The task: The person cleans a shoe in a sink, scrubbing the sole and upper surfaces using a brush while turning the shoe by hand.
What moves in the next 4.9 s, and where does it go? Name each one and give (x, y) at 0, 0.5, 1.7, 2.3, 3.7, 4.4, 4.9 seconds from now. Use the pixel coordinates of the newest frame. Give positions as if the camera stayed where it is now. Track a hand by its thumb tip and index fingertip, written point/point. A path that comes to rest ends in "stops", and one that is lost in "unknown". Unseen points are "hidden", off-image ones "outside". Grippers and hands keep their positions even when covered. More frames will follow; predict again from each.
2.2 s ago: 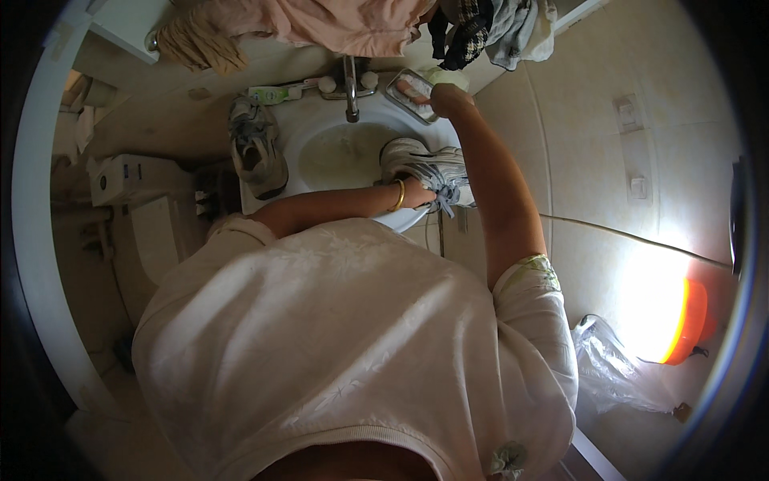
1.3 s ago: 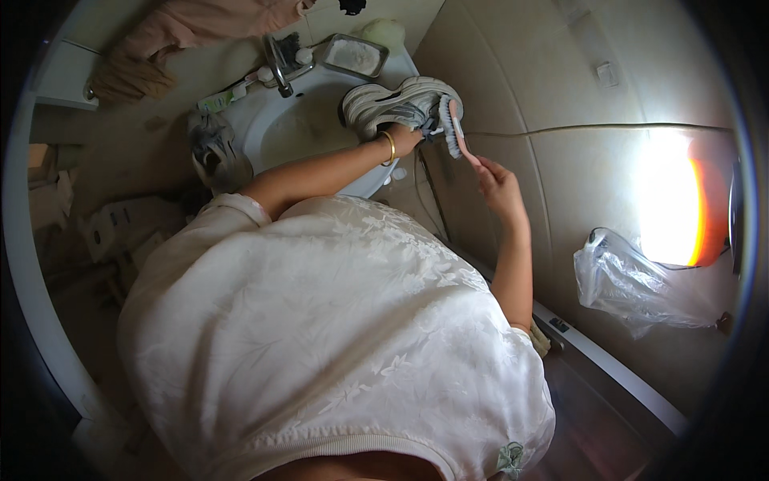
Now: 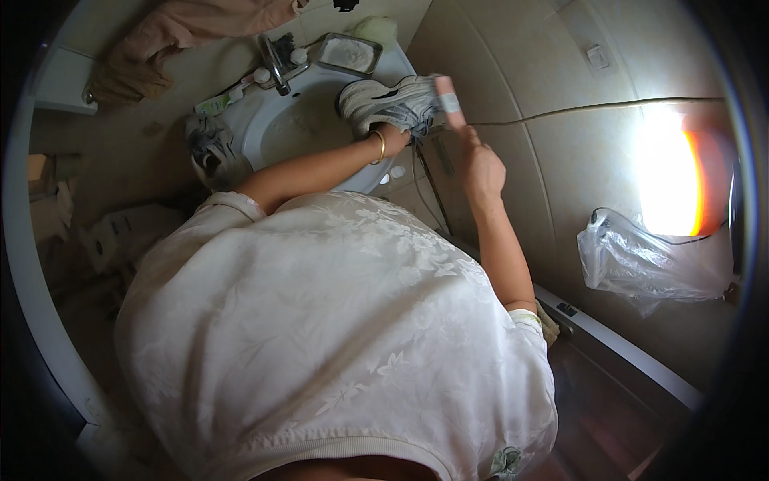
white and gray sneaker: (393, 105) (408, 115) (405, 118) (406, 113) (414, 114) (420, 108) (412, 112)
pink scrub brush: (449, 105) (442, 108) (428, 119) (439, 97) (449, 91) (397, 59) (356, 50)
left hand: (409, 127)/(405, 126) (411, 102)/(417, 102) (400, 83)/(417, 90) (397, 78)/(421, 88) (425, 96)/(432, 96) (419, 110)/(418, 107) (409, 94)/(413, 96)
right hand: (465, 142)/(466, 130) (455, 153)/(455, 147) (446, 146)/(448, 140) (457, 137)/(456, 134) (461, 125)/(463, 122) (437, 83)/(432, 77) (374, 52)/(376, 49)

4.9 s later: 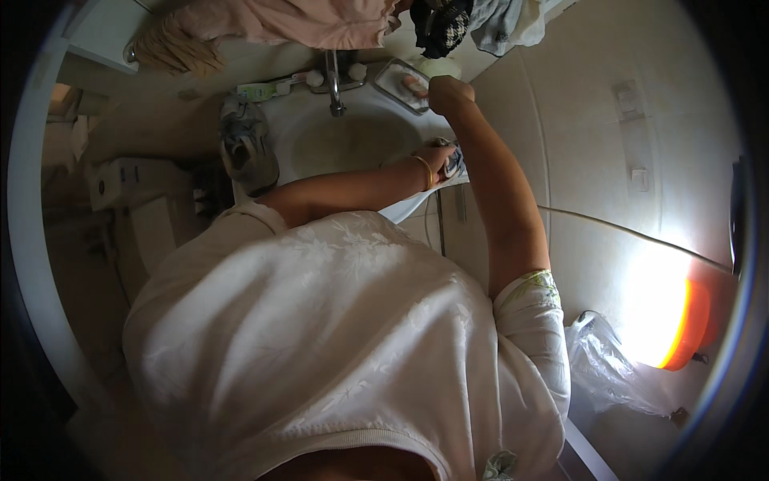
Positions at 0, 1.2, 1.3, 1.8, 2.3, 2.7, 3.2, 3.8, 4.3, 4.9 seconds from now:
pink scrub brush: (417, 87) (480, 181) (486, 164) (487, 161) (470, 182) (469, 175) (464, 167) (478, 167) (485, 178) (456, 175)
left hand: (452, 145)/(454, 147) (450, 141)/(456, 148) (454, 144)/(460, 151) (450, 146)/(456, 152) (450, 144)/(457, 149) (438, 120)/(459, 137) (435, 116)/(467, 140) (433, 114)/(470, 136) (431, 114)/(466, 139) (432, 116)/(463, 141)
right hand: (435, 95)/(436, 92) (495, 215)/(491, 215) (497, 198)/(493, 201) (496, 197)/(499, 189) (482, 218)/(481, 213) (492, 211)/(488, 202) (479, 210)/(477, 198) (492, 200)/(489, 195) (500, 221)/(500, 210) (474, 223)/(475, 211)

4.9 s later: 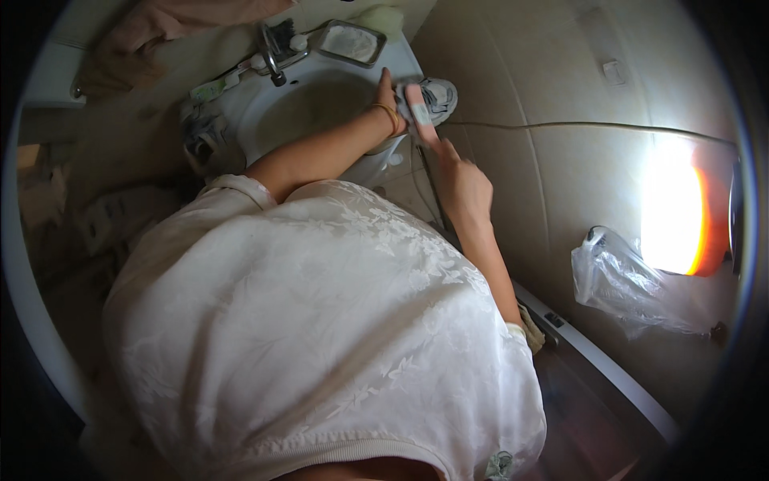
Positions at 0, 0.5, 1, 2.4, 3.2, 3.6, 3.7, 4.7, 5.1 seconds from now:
white and gray sneaker: (406, 105) (413, 103) (423, 112) (424, 108) (419, 109) (419, 109) (412, 106) stops
pink scrub brush: (419, 113) (434, 111) (383, 55) (443, 107) (437, 105) (440, 104) (432, 118) (453, 106) (455, 102)
left hand: (383, 64)/(423, 81) (382, 64)/(427, 78) (419, 113)/(428, 100) (414, 85)/(419, 90) (412, 79)/(428, 84) (412, 74)/(430, 81) (403, 76)/(422, 82) (428, 86)/(438, 93) (418, 89)/(425, 93)
right hand: (450, 157)/(449, 146) (458, 153)/(459, 144) (417, 69)/(425, 65) (481, 145)/(478, 141) (456, 144)/(456, 141) (459, 140)/(457, 142) (454, 160)/(451, 162) (462, 145)/(462, 128) (460, 147)/(465, 128)

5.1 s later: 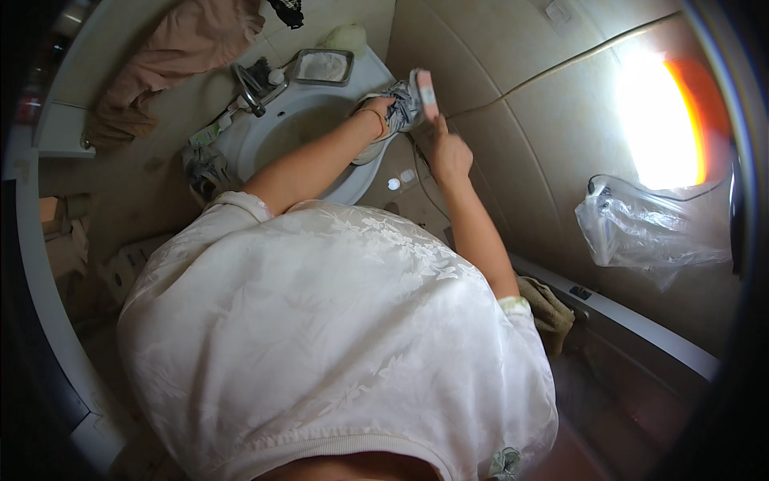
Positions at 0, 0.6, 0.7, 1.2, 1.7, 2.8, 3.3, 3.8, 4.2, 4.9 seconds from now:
pink scrub brush: (425, 96) (419, 107) (402, 132) (413, 107) (427, 89) (445, 113) (447, 140) (432, 109) (420, 87) (418, 95)
left hand: (393, 95)/(401, 98) (384, 90)/(396, 91) (381, 88)/(396, 88) (384, 88)/(399, 88) (394, 92)/(403, 93) (433, 68)/(417, 58) (439, 86)/(429, 57) (387, 39)/(398, 57) (351, 91)/(362, 112) (381, 87)/(400, 86)
right hand: (441, 138)/(442, 119) (443, 141)/(440, 125) (434, 164)/(426, 146) (433, 147)/(427, 130) (445, 127)/(442, 110) (451, 145)/(455, 134) (449, 173)/(453, 164) (448, 147)/(450, 132) (447, 122)/(439, 104) (443, 131)/(435, 114)

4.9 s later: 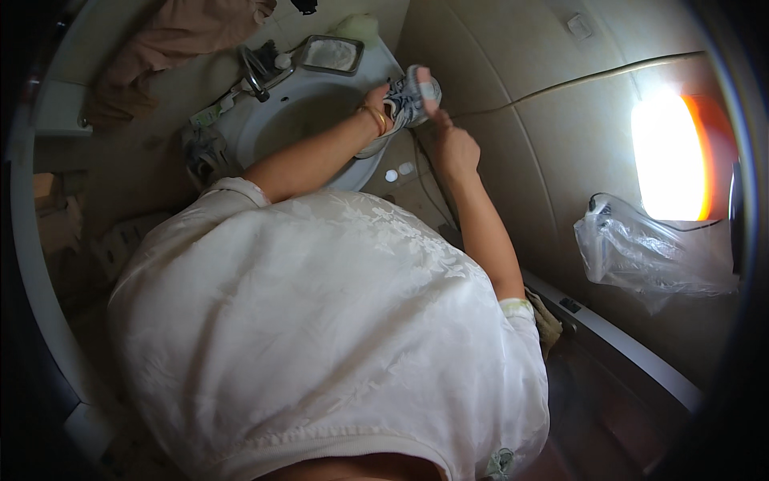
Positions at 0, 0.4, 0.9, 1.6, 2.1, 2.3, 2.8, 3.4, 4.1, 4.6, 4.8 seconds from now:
white and gray sneaker: (399, 111) (404, 113) (397, 114) (390, 115) (390, 105) (390, 112) (378, 118) (376, 119) (384, 120) (379, 117) (386, 119)
pink scrub brush: (425, 93) (430, 91) (444, 104) (405, 120) (445, 142) (419, 116) (409, 107) (398, 71) (326, 56) (429, 116) (412, 132)
left hand: (388, 80)/(408, 81) (391, 86)/(416, 88) (372, 79)/(416, 94) (359, 72)/(409, 90) (371, 67)/(401, 86) (396, 81)/(408, 92) (373, 96)/(381, 99) (380, 95)/(389, 99) (390, 113)/(384, 115) (374, 99)/(375, 103) (388, 100)/(389, 104)
right hand: (448, 132)/(441, 113) (448, 130)/(445, 117) (460, 139)/(460, 125) (434, 170)/(431, 146) (463, 180)/(463, 161) (438, 158)/(435, 136) (429, 139)/(432, 118) (422, 98)/(420, 89) (351, 59)/(355, 57) (447, 154)/(445, 147) (423, 173)/(425, 165)

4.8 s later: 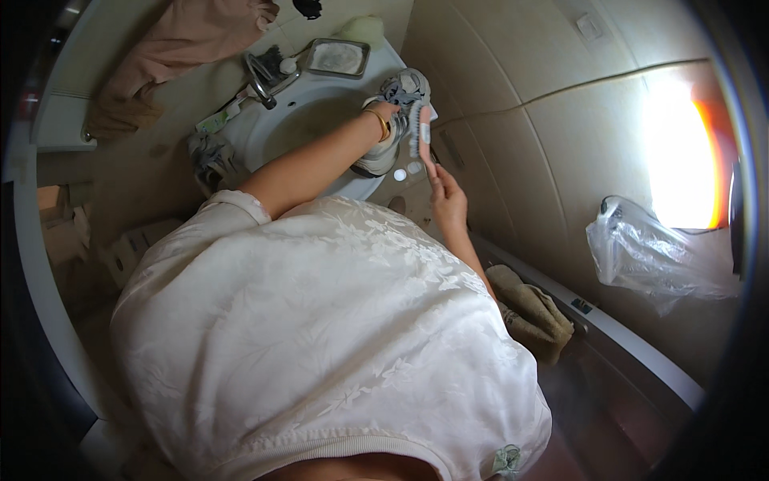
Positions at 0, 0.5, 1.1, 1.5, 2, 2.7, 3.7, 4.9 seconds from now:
pink scrub brush: (423, 135) (428, 119) (417, 133) (424, 123) (443, 100) (432, 93) (412, 140) (409, 120)
left hand: (397, 101)/(397, 105) (387, 99)/(390, 104) (389, 102)/(389, 106) (384, 100)/(381, 105) (403, 104)/(396, 109) (395, 101)/(394, 109) (391, 103)/(387, 109) (384, 100)/(383, 107)
right hand: (434, 177)/(436, 168) (430, 152)/(434, 143) (416, 165)/(420, 155) (422, 158)/(423, 149) (445, 133)/(448, 119) (437, 127)/(439, 116) (413, 178)/(416, 165) (421, 157)/(421, 139)

